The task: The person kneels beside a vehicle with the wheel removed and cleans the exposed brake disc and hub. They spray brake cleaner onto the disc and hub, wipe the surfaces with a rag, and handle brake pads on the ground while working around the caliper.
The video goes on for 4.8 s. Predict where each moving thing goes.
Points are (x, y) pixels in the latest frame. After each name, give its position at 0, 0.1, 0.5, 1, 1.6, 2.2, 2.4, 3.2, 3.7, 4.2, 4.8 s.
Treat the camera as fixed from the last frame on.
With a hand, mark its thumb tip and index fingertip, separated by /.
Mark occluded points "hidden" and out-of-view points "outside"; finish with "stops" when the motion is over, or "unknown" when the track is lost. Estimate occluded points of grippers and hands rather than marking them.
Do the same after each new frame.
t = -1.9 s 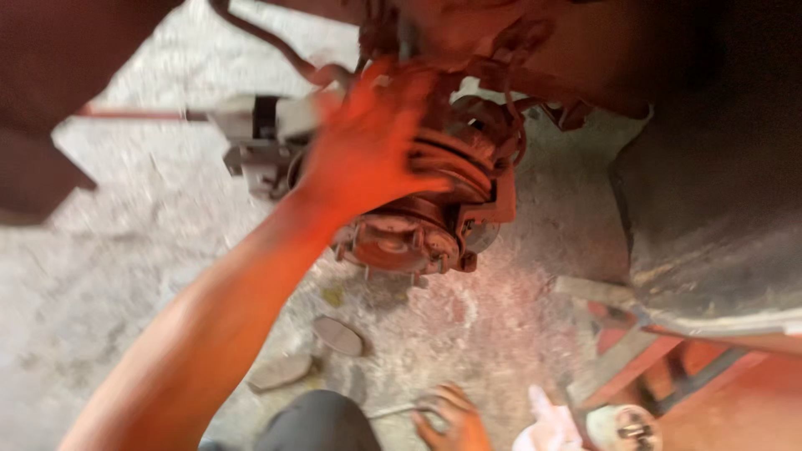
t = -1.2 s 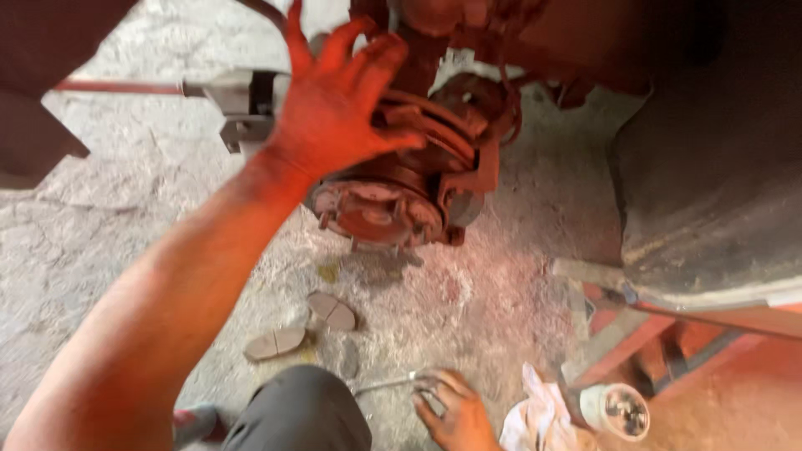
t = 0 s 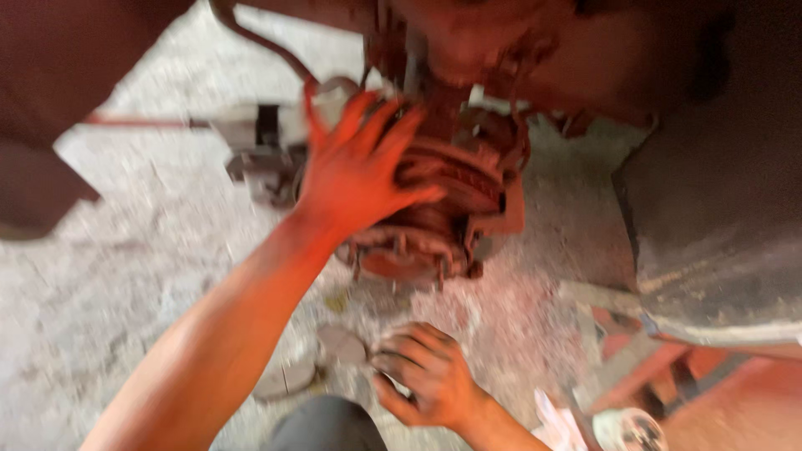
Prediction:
brake disc with studded hub: (407, 219) (406, 221) (409, 220) (402, 218) (403, 221) (389, 209) (398, 206) (395, 200) stops
small dark piece of sandpaper: hidden hidden hidden hidden (468, 300) (507, 211) (511, 215) (513, 220) (500, 226) stops
left hand: (425, 191)/(398, 105) (428, 181)/(406, 95) (418, 184)/(377, 92) (438, 203)/(426, 121) (473, 315)/(447, 316) (423, 248)/(344, 206) (445, 250)/(347, 212) (428, 236)/(374, 203) (411, 234)/(337, 230) (462, 240)/(368, 193) (437, 245)/(362, 204)
right hand: (386, 383)/(389, 369) (407, 408)/(409, 396) (442, 422)/(446, 415) (458, 413)/(460, 404) (449, 365)/(484, 312) (501, 214)/(486, 203) (507, 224)/(492, 195) (514, 239)/(492, 205) (504, 240)/(481, 221) (506, 242)/(474, 215) (512, 243)/(479, 219)

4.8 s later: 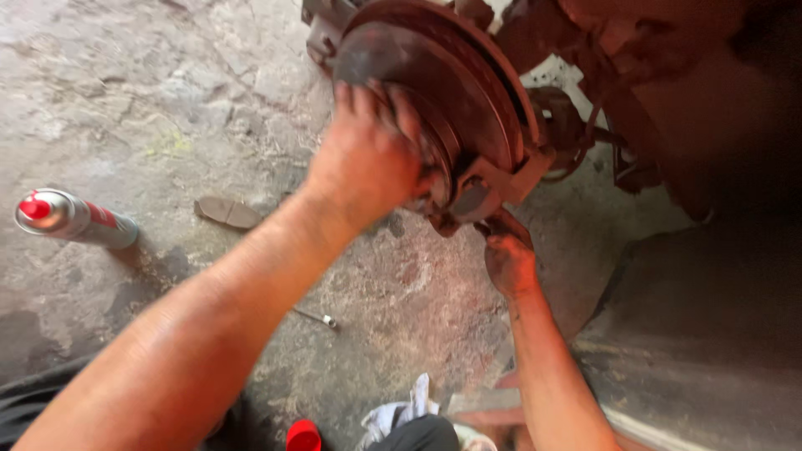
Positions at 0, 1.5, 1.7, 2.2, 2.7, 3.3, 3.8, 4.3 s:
left hand: (431, 182)/(392, 93) (361, 107)/(337, 130) (315, 147)/(295, 160) (417, 159)/(401, 83) (391, 125)/(357, 101) (396, 173)/(355, 116) (445, 183)/(418, 104) (368, 133)/(359, 99)

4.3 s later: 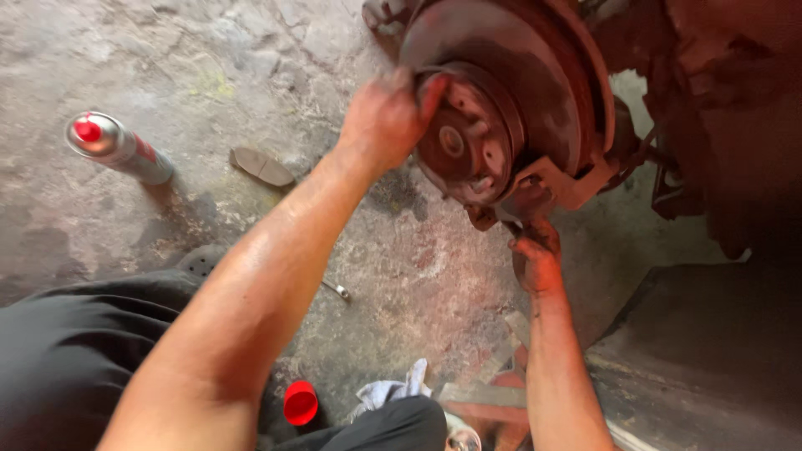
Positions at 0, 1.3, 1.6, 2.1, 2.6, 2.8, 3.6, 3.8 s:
Würth brake cleaner spray can: (122, 149) (122, 149) (122, 149) (122, 149) (157, 123) (273, 173) (268, 120) (213, 91)
small dark piece of sandpaper: (516, 228) (515, 224) (518, 224) (560, 272) (359, 332) (364, 358) stops
left hand: (423, 113)/(420, 76) (448, 100)/(409, 99) (344, 180)/(327, 167) (123, 193)/(16, 100) (196, 132)/(150, 60) (287, 168)/(263, 78) (304, 121)/(321, 12) (255, 78)/outside
right hand: (515, 243)/(520, 200) (516, 240)/(520, 203) (524, 233)/(526, 199) (579, 282)/(582, 272) (328, 328)/(375, 326) (254, 251)/(328, 225) (281, 237)/(350, 217) (393, 228)/(455, 222)

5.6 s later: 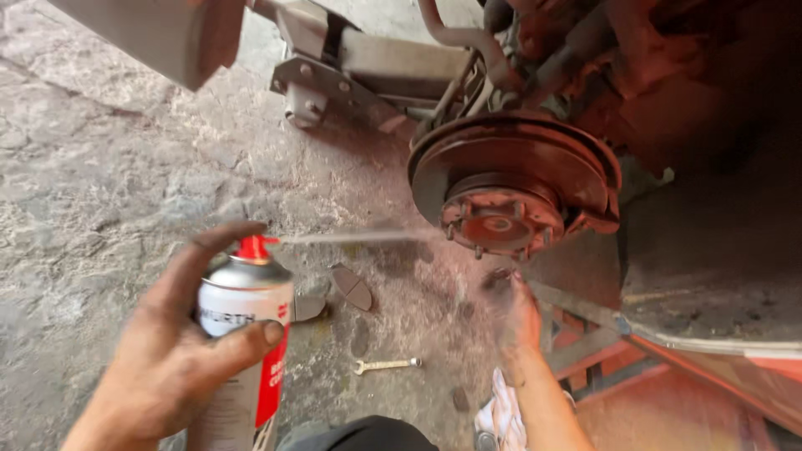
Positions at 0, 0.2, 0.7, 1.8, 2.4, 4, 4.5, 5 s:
Würth brake cleaner spray can: (242, 357) (279, 371) (290, 366) (519, 389) (235, 373) hidden outside outside
brake disc with studded hub: (504, 190) (504, 190) (501, 193) (584, 207) (526, 193) hidden (501, 186) (501, 186)
stained white rag: (501, 416) (501, 416) (501, 416) (501, 416) (501, 416) outside outside (592, 389)
left hand: (282, 332)/(261, 234) (313, 352)/(296, 265) (344, 382)/(321, 285) (544, 369)/(591, 181) (278, 339)/(205, 155) unknown
right hand: (498, 290)/(498, 280) (465, 253)/(460, 249) (488, 248)/(483, 245) (470, 243)/(475, 214) (490, 270)/(509, 242) outside outside/(584, 432) (620, 377)/(593, 352)

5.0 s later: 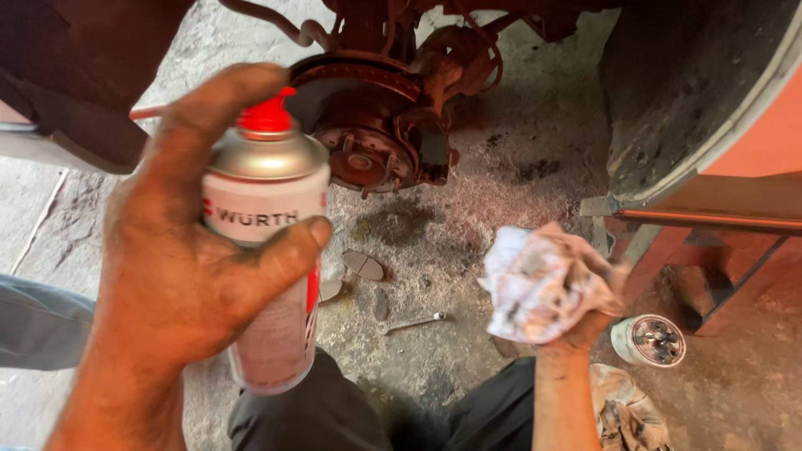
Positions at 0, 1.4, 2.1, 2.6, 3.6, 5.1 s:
Würth brake cleaner spray can: (269, 257) (211, 266) (272, 305) (350, 308) (333, 324) (324, 335)
grooved brake pad: (363, 264) (363, 264) (354, 263) (423, 249) (436, 238) (432, 234)
left hand: (316, 240)/(259, 104) (225, 239)/(161, 181) (305, 304)/(266, 259) (373, 319)/(364, 279) (365, 332)/(352, 288) (353, 352)/(341, 305)
right hand: (619, 264)/(568, 247) (633, 281)/(606, 256) (355, 281)/(364, 249) (435, 232)/(432, 237) (448, 223)/(439, 229) (450, 214)/(442, 224)

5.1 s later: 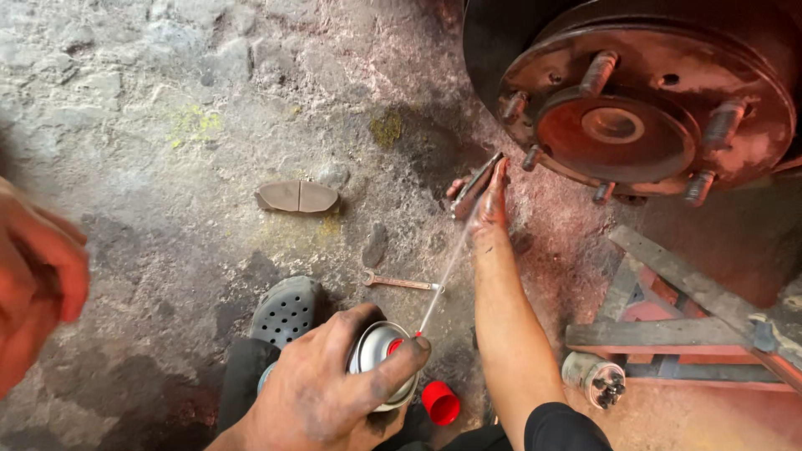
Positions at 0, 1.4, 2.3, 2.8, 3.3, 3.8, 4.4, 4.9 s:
Würth brake cleaner spray can: (361, 371) (353, 375) (343, 349) (357, 356) (371, 377) (383, 383) (398, 389) (398, 390)
grooved brake pad: (476, 185) (428, 169) (467, 169) (505, 182) (500, 193) (535, 191) hidden hidden
grooved brake pad: (298, 197) (298, 197) (432, 170) (478, 170) (481, 175) (501, 183) (527, 194) (546, 205)
left hand: (399, 410)/(422, 353) (406, 428)/(438, 376) (381, 369)/(380, 314) (393, 382)/(401, 324) (398, 398)/(416, 352) (410, 407)/(434, 366) (409, 396)/(448, 377) (420, 408)/(462, 384)
right hand: (503, 166)/(479, 165) (415, 179)/(421, 150) (422, 183)/(443, 162) (457, 179)/(492, 160) (506, 160)/(498, 158) (556, 162)/(532, 146) (535, 182)/(530, 158) (575, 181)/(557, 163)

